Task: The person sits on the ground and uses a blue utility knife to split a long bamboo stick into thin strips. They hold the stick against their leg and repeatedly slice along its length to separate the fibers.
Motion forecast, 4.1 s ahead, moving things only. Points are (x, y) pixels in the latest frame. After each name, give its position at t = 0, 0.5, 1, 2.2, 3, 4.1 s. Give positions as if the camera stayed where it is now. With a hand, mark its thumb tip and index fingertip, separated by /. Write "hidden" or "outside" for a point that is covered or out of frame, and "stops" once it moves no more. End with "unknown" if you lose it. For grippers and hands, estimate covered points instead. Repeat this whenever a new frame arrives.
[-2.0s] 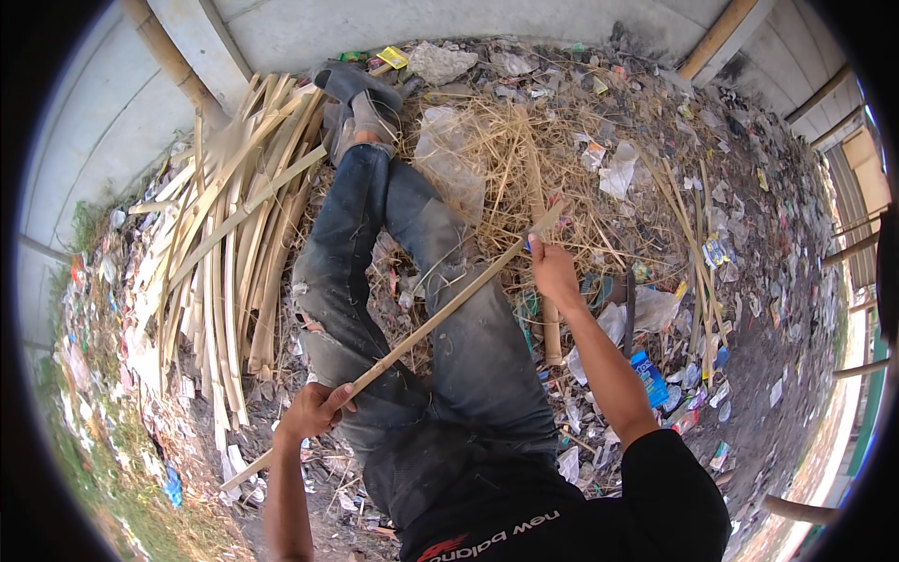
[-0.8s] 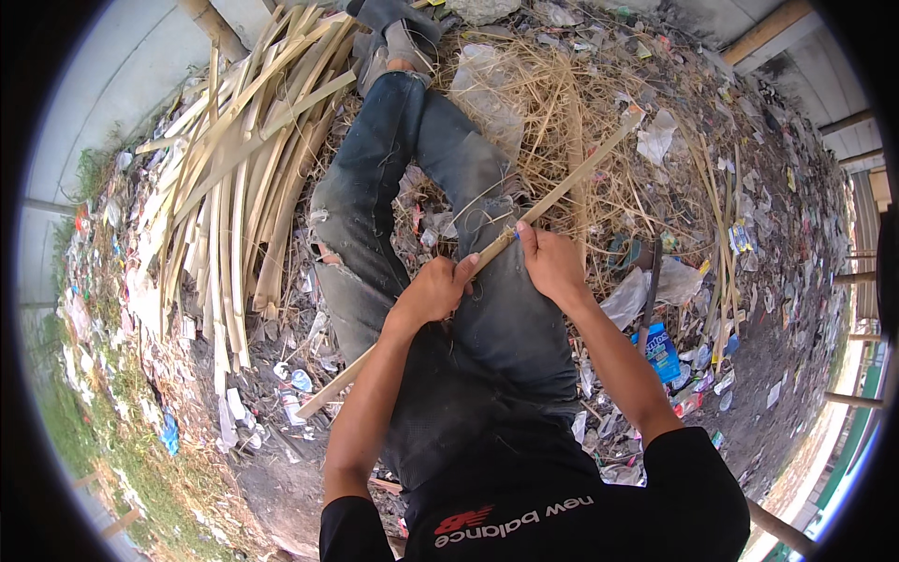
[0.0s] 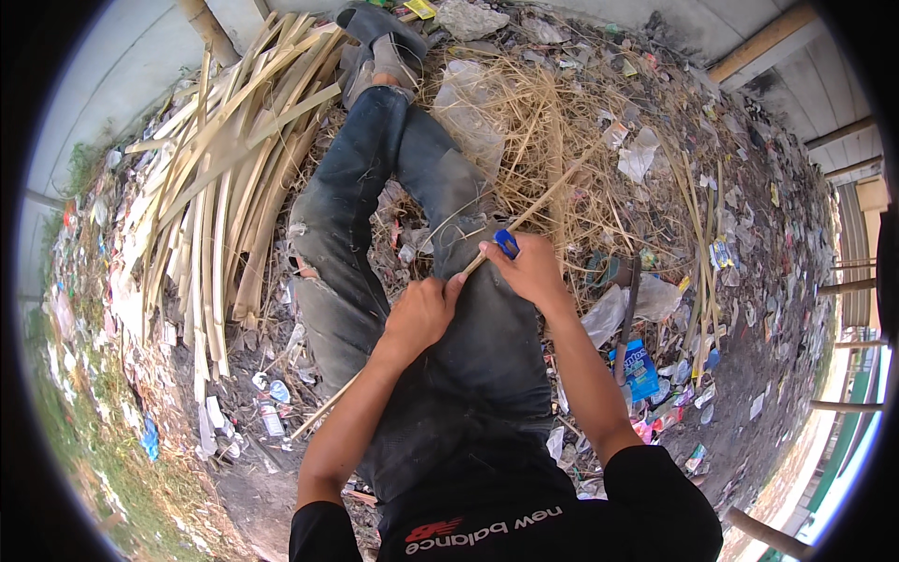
long flat bamboo stick: (475, 263) (472, 259) (475, 254) (447, 248) (473, 272) (479, 269)
blue utility knife: (507, 244) (550, 234) (514, 241) (539, 243) (537, 231) (512, 309)
left hand: (461, 281)/(434, 300) (453, 267)/(443, 306) (448, 270)/(444, 303) (424, 278)/(447, 251) (461, 300)/(457, 275) (486, 286)/(477, 262)
right hand: (488, 243)/(510, 261) (511, 238)/(524, 246) (488, 238)/(505, 241) (545, 192)/(511, 199) (541, 226)/(531, 239) (494, 289)/(498, 311)

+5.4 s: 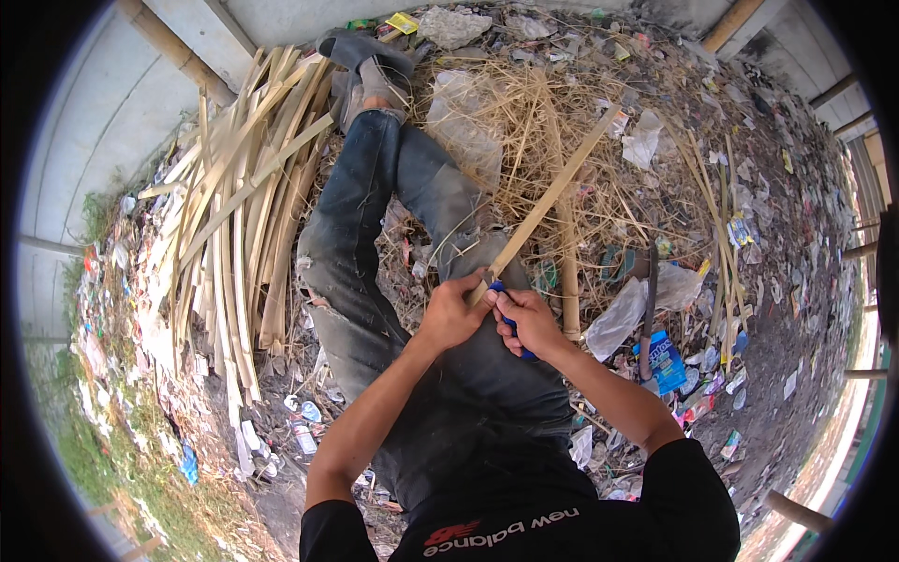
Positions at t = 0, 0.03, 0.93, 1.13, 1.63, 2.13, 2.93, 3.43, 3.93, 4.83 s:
left hand: (494, 292)/(484, 279) (495, 292)/(485, 279) (491, 299)/(491, 282) (494, 300)/(496, 283) (489, 298)/(488, 283) (498, 295)/(493, 296) (507, 304)/(503, 285) (499, 296)/(494, 297) (502, 297)/(505, 288) (499, 314)/(501, 299)
right hand: (496, 293)/(499, 317) (496, 293)/(500, 318) (498, 299)/(508, 325) (497, 299)/(507, 324) (492, 302)/(496, 324) (502, 294)/(506, 322) (498, 302)/(507, 327) (502, 298)/(499, 319) (518, 290)/(513, 320) (491, 303)/(500, 330)

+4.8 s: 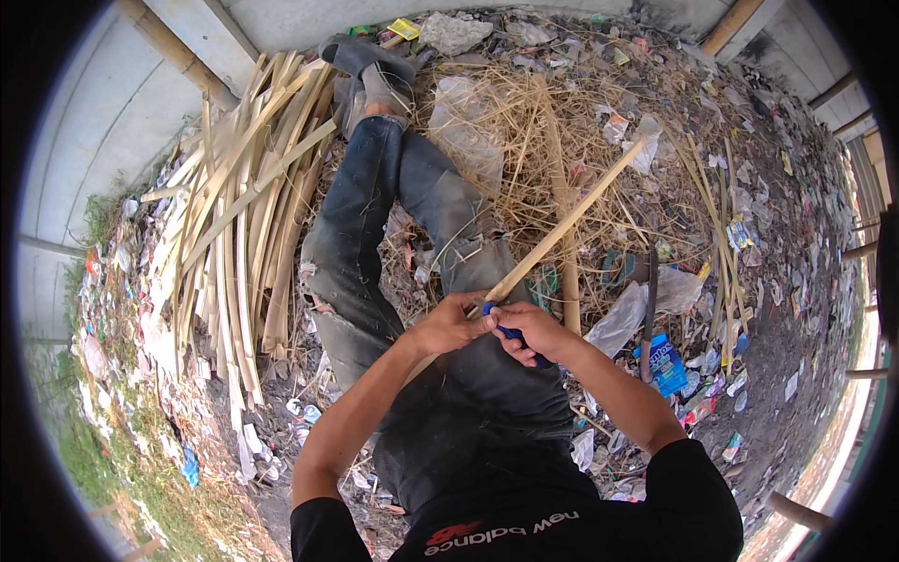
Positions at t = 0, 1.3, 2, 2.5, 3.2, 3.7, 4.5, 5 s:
blue utility knife: (511, 333) (521, 334) (514, 338) (515, 333) (510, 323) (517, 338) (506, 331) (528, 325)
right hand: (492, 308)/(502, 335) (501, 317)/(513, 340) (496, 316)/(491, 338) (504, 308)/(507, 335) (504, 297)/(503, 323) (500, 316)/(510, 342) (507, 312)/(501, 338) (532, 302)/(516, 322)

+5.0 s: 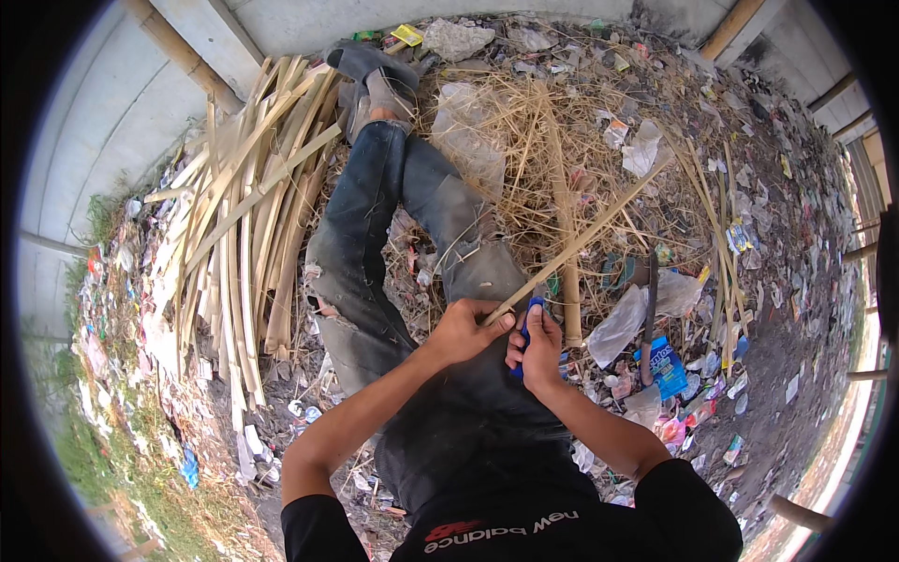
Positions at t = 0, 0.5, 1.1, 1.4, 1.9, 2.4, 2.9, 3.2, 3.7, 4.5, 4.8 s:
blue utility knife: (528, 326) (521, 352) (524, 349) (516, 343) (528, 349) (514, 347) (516, 352) stops
left hand: (514, 321)/(504, 313) (504, 341)/(508, 308) (507, 333)/(508, 310) (505, 322)/(501, 322) (503, 334)/(505, 319) (506, 329)/(503, 328) (505, 344)/(506, 326) (502, 337)/(503, 330) (510, 334)/(503, 331) (508, 332)/(501, 304) (504, 346)/(505, 306)
right hand: (532, 304)/(516, 323) (507, 330)/(516, 357) (509, 325)/(517, 353) (508, 312)/(508, 340) (512, 328)/(518, 355) (504, 321)/(508, 348) (501, 330)/(510, 359) (500, 324)/(502, 355) (510, 325)/(511, 356) (509, 330)/(520, 362) (502, 333)/(516, 364)

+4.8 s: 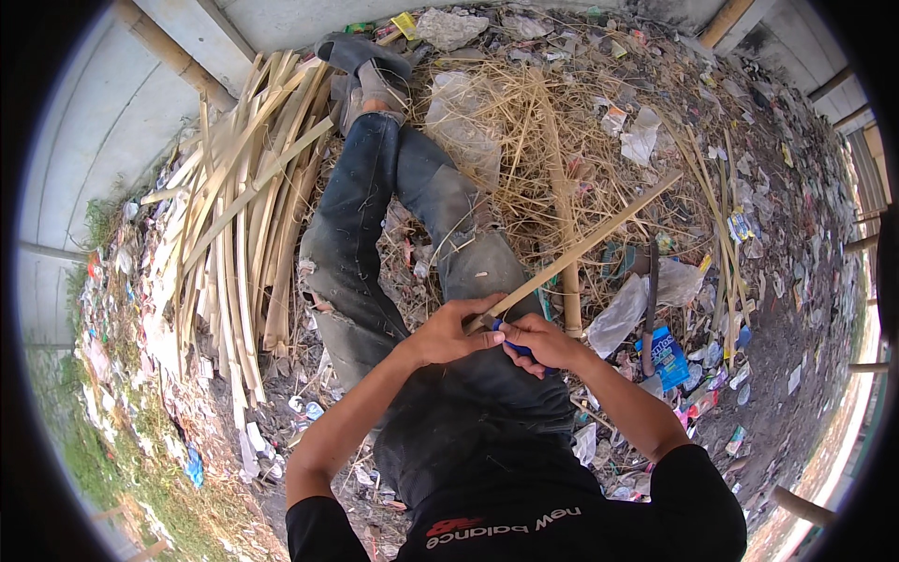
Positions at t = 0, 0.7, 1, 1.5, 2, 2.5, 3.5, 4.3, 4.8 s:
long flat bamboo stick: (497, 309) (504, 294) (492, 304) (498, 315) (499, 309) (496, 306) (486, 311) (487, 303) (471, 299)
blue utility knife: (517, 347) (512, 328) (524, 345) (521, 348) (516, 347) (517, 344) (500, 326) (572, 224) (498, 279)
left hand: (504, 338)/(505, 297) (505, 317)/(499, 303) (507, 326)/(507, 290) (505, 339)/(506, 300) (503, 331)/(507, 305) (507, 329)/(508, 306) (489, 330)/(502, 308) (470, 341)/(482, 337) (461, 335)/(472, 335)
right hand: (501, 324)/(516, 356) (515, 301)/(505, 334) (512, 320)/(519, 354) (508, 331)/(519, 360) (504, 324)/(513, 354) (505, 319)/(512, 350) (487, 331)/(500, 340) (557, 225)/(568, 244) (493, 278)/(519, 286)

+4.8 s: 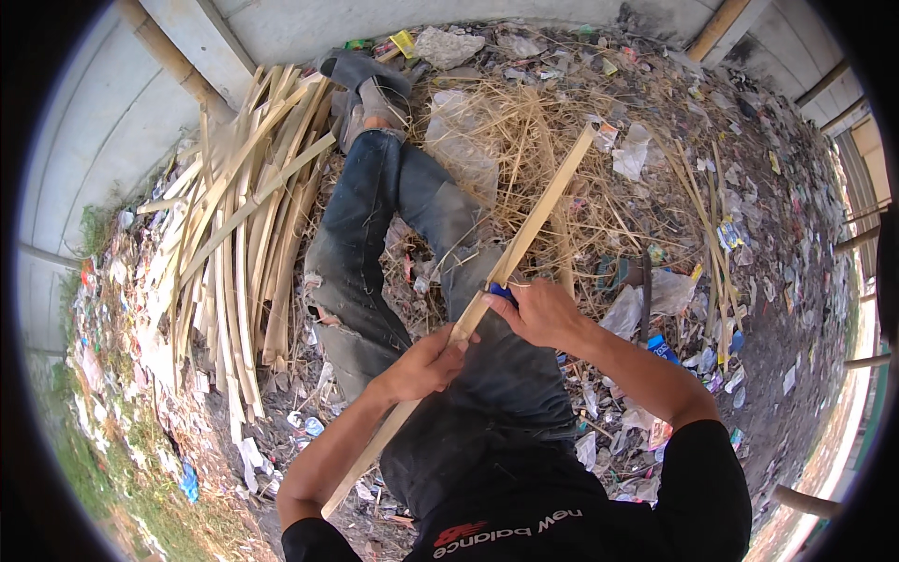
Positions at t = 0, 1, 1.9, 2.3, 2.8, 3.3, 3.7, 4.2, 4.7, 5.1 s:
long flat bamboo stick: (475, 312) (441, 280) (447, 291) (447, 294) (457, 299) (450, 293) (436, 346) (433, 291) (446, 289) (436, 284)
blue utility knife: (500, 292) (549, 229) (459, 305) (462, 301) (478, 293) (471, 288) (538, 242) (617, 187) (511, 222) (455, 291)
left hand: (466, 347)/(476, 347) (435, 317)/(435, 327) (442, 318)/(432, 314) (441, 324)/(429, 319) (442, 333)/(429, 337) (433, 328)/(419, 329) (364, 420)/(355, 419) (397, 364)/(385, 368) (420, 348)/(416, 340) (423, 343)/(418, 310)
right hand: (496, 291)/(519, 299) (544, 240)/(551, 236) (454, 313)/(477, 317) (468, 293)/(486, 296) (476, 291)/(498, 304) (472, 283)/(495, 288) (670, 190)/(674, 211) (603, 184)/(602, 206) (477, 226)/(485, 235) (431, 304)/(451, 301)

